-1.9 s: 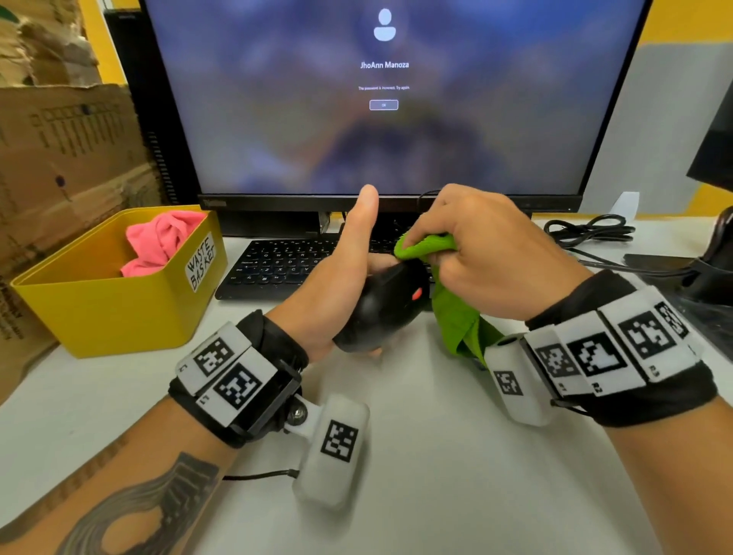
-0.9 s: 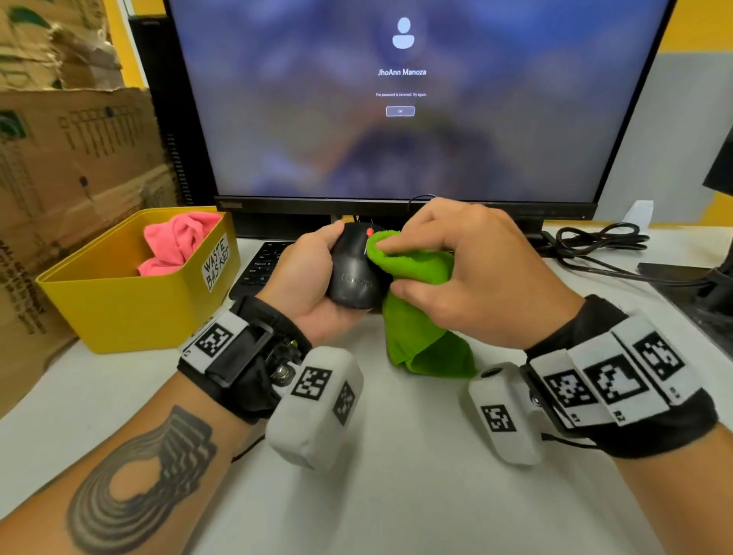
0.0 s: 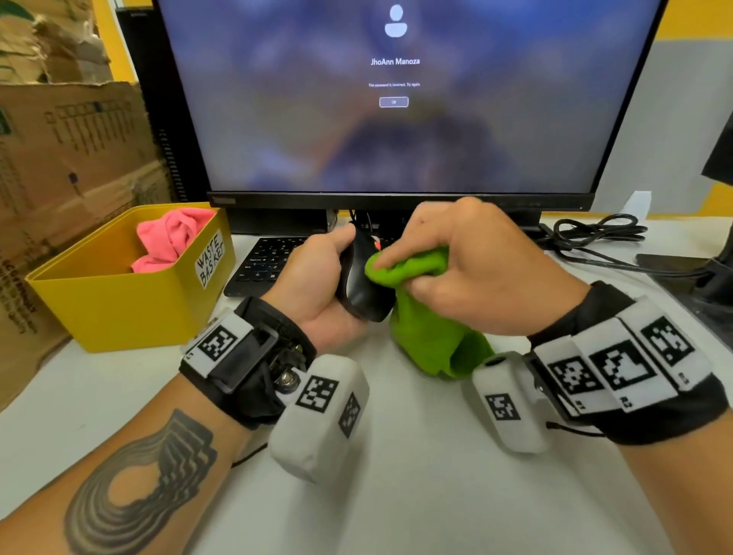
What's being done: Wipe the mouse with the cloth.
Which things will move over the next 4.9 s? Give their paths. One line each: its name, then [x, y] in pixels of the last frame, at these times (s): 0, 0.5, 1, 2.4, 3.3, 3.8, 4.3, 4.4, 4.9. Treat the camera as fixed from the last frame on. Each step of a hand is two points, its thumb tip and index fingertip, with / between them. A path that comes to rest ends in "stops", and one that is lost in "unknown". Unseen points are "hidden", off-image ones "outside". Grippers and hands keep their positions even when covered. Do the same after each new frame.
black wired mouse: [364, 276] [354, 262] [354, 263] [383, 300] [391, 293] [363, 301] [383, 291] [373, 303] [387, 295]
green cloth: [428, 315] [406, 299] [429, 307] [428, 300] [443, 304] [410, 306] [435, 292] [426, 308] [453, 297]
left hand: [363, 226]/[393, 230] [354, 230]/[389, 239] [341, 216]/[374, 235] [367, 185]/[435, 268] [368, 190]/[429, 270] [331, 178]/[410, 266] [361, 189]/[424, 272] [354, 186]/[424, 275] [353, 181]/[432, 279]
right hand: [406, 280]/[364, 264] [402, 302]/[343, 295] [426, 282]/[383, 283] [418, 251]/[377, 236] [415, 248]/[388, 227] [385, 327]/[362, 312] [417, 236]/[396, 226] [393, 266]/[368, 252] [433, 244]/[411, 234]

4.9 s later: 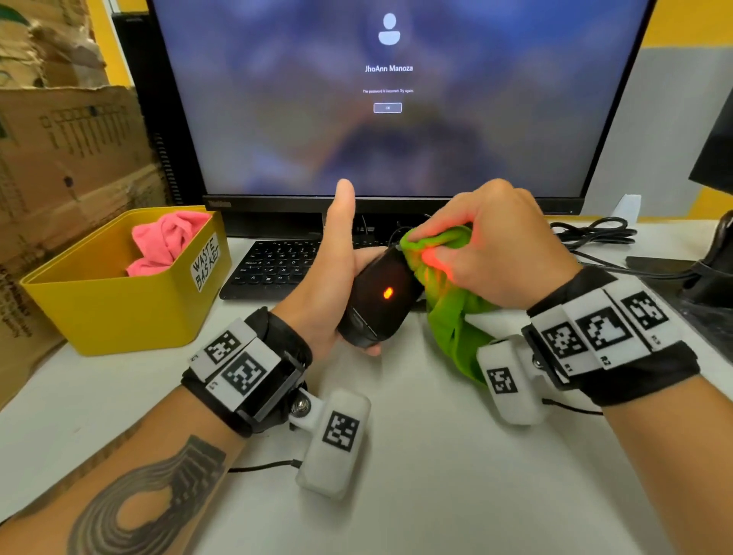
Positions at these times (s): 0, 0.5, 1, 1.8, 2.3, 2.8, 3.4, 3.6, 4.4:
black wired mouse: [381, 298] [382, 302] [381, 300] [361, 277] [365, 255] [365, 259] [367, 259] [368, 250] [350, 252]
green cloth: [447, 300] [438, 294] [440, 300] [424, 309] [439, 326] [433, 329] [433, 335] [416, 335] [408, 347]
left hand: [347, 185]/[426, 282] [362, 190]/[431, 283] [365, 191]/[430, 283] [338, 189]/[411, 240] [337, 208]/[383, 229] [338, 208]/[383, 237] [344, 210]/[393, 243] [352, 214]/[395, 248] [325, 212]/[361, 232]
right hand: [426, 248]/[404, 238] [406, 248]/[387, 233] [409, 247]/[392, 235] [398, 263]/[374, 246] [406, 297]/[378, 294] [404, 300]/[371, 296] [396, 299]/[365, 297] [379, 295]/[348, 288] [376, 307]/[346, 304]

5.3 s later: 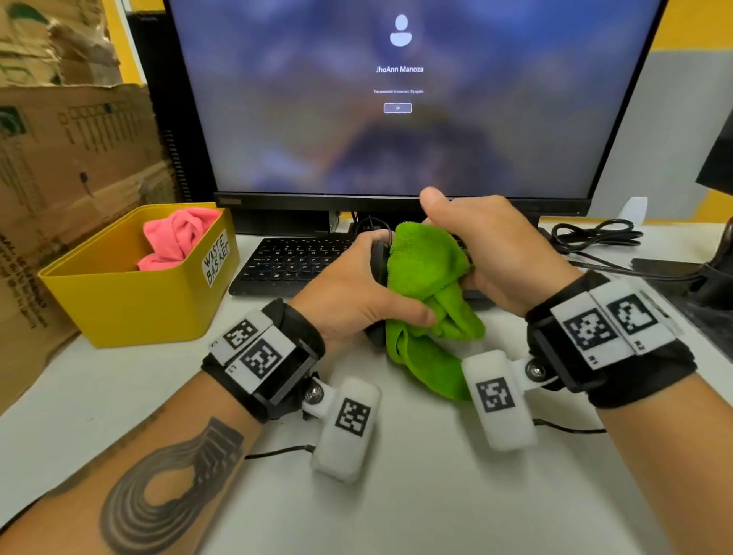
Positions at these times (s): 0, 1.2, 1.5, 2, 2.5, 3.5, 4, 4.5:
black wired mouse: [379, 275] [347, 268] [359, 268] [337, 241] [323, 219] hidden hidden [432, 243]
green cloth: [426, 300] [421, 283] [418, 279] [395, 282] [407, 279] [387, 275] [401, 272] [467, 254]
left hand: [433, 321]/[406, 245] [395, 247]/[391, 239] [400, 310]/[399, 242] [377, 251]/[388, 216] [355, 247]/[353, 216] [332, 182]/[398, 233] [331, 170]/[437, 230] [426, 310]/[392, 230]
right hand: [411, 192]/[433, 244] [461, 248]/[450, 247] [470, 227]/[454, 217] [409, 302]/[397, 241] [433, 256]/[439, 266] [412, 224]/[382, 227] [389, 246]/[398, 235] [466, 237]/[474, 241]

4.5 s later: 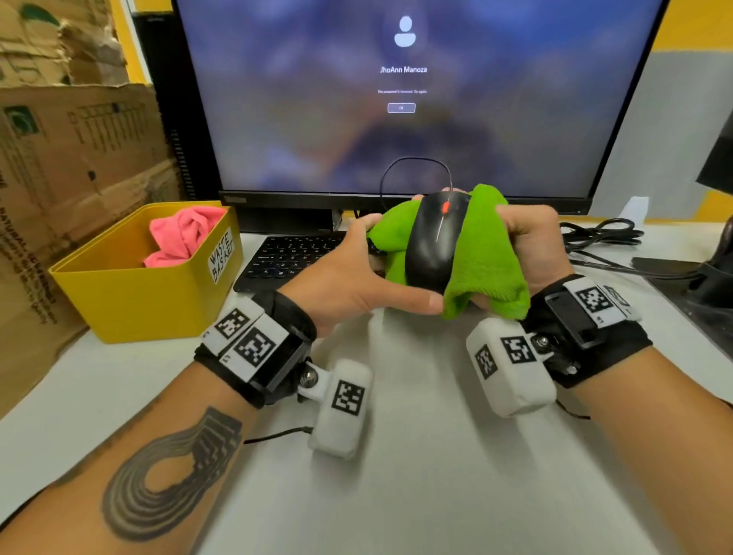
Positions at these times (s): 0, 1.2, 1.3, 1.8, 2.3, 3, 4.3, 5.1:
green cloth: [470, 252] [422, 263] [419, 261] [428, 262] [412, 236] [386, 244] [403, 240] [394, 225]
left hand: [430, 306]/[396, 228] [447, 299]/[422, 255] [423, 298]/[424, 271] [417, 285]/[427, 272] [414, 239]/[405, 234] [380, 179]/[366, 220] [416, 245]/[411, 228] [368, 196]/[395, 233]
right hand: [469, 234]/[477, 238] [432, 205]/[399, 225] [430, 217]/[400, 231] [425, 217]/[419, 224] [436, 221]/[410, 199] [398, 249]/[374, 243] [417, 229]/[400, 228] [425, 230]/[403, 222]

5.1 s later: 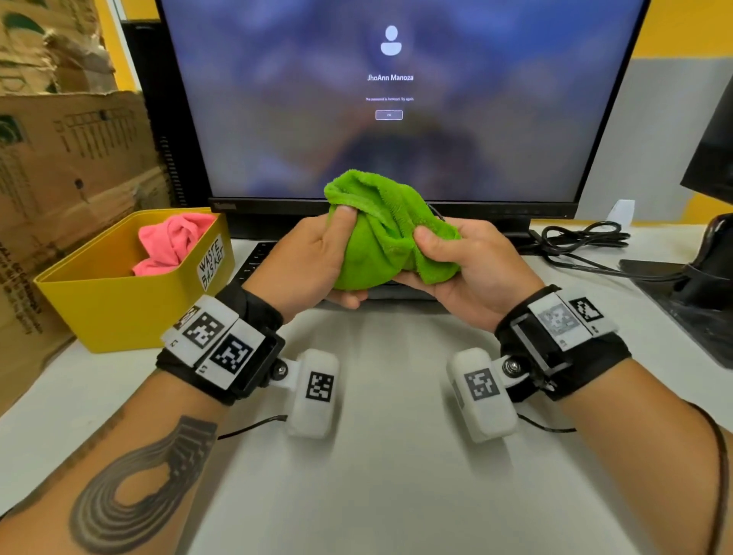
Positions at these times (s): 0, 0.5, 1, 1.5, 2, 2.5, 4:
black wired mouse: hidden hidden [382, 249] [388, 247] [388, 248] [371, 234] [378, 230]
green cloth: [383, 231] [401, 239] [412, 245] [415, 266] [414, 268] [426, 255] [426, 254]
left hand: [355, 202]/[384, 239] [389, 223]/[374, 236] [385, 293]/[370, 259] [415, 295]/[414, 250] [385, 249]/[386, 231] [344, 219]/[357, 194] [405, 280]/[389, 224]
right hand: [413, 235]/[392, 228] [416, 256]/[404, 230] [410, 278]/[412, 244] [407, 276]/[411, 232] [414, 258]/[420, 238] [442, 247]/[428, 215] [436, 243]/[415, 183]

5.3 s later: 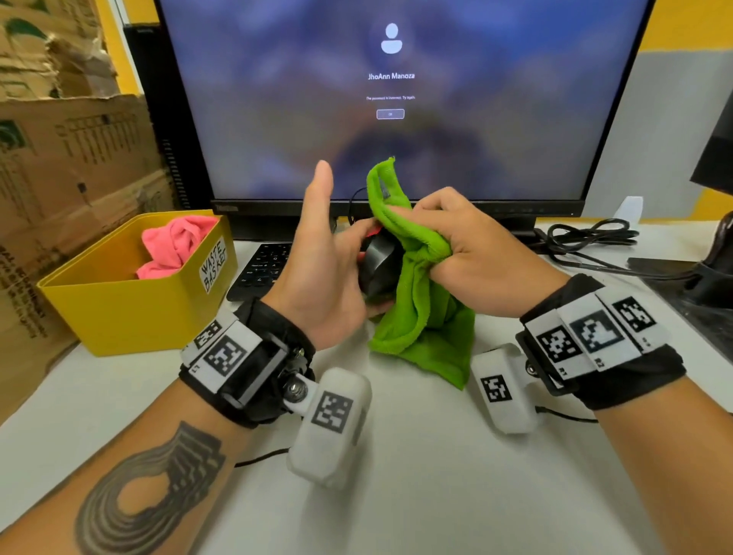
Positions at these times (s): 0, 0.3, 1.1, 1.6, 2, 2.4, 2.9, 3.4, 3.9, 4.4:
black wired mouse: [381, 263] [370, 275] [375, 240] [348, 245] [359, 255] [372, 267] [364, 240] [374, 256] [362, 261] [373, 263]
green cloth: [421, 280] [405, 293] [421, 296] [405, 305] [406, 312] [418, 294] [412, 317] [455, 239] [436, 266] [443, 274]
left hand: [331, 174]/[417, 223] [316, 176]/[397, 226] [355, 248]/[383, 224] [352, 212]/[386, 224] [400, 227]/[431, 249] [375, 208]/[414, 240] [338, 190]/[383, 195] [367, 197]/[411, 211] [360, 208]/[388, 203] [378, 204]/[390, 204]
right hand: [434, 262]/[376, 212] [419, 281]/[350, 266] [414, 279]/[403, 264] [373, 297]/[365, 255] [377, 246]/[396, 238] [418, 233]/[420, 210] [419, 283]/[383, 286] [463, 216]/[435, 179] [431, 235]/[387, 195] [441, 239]/[403, 205]

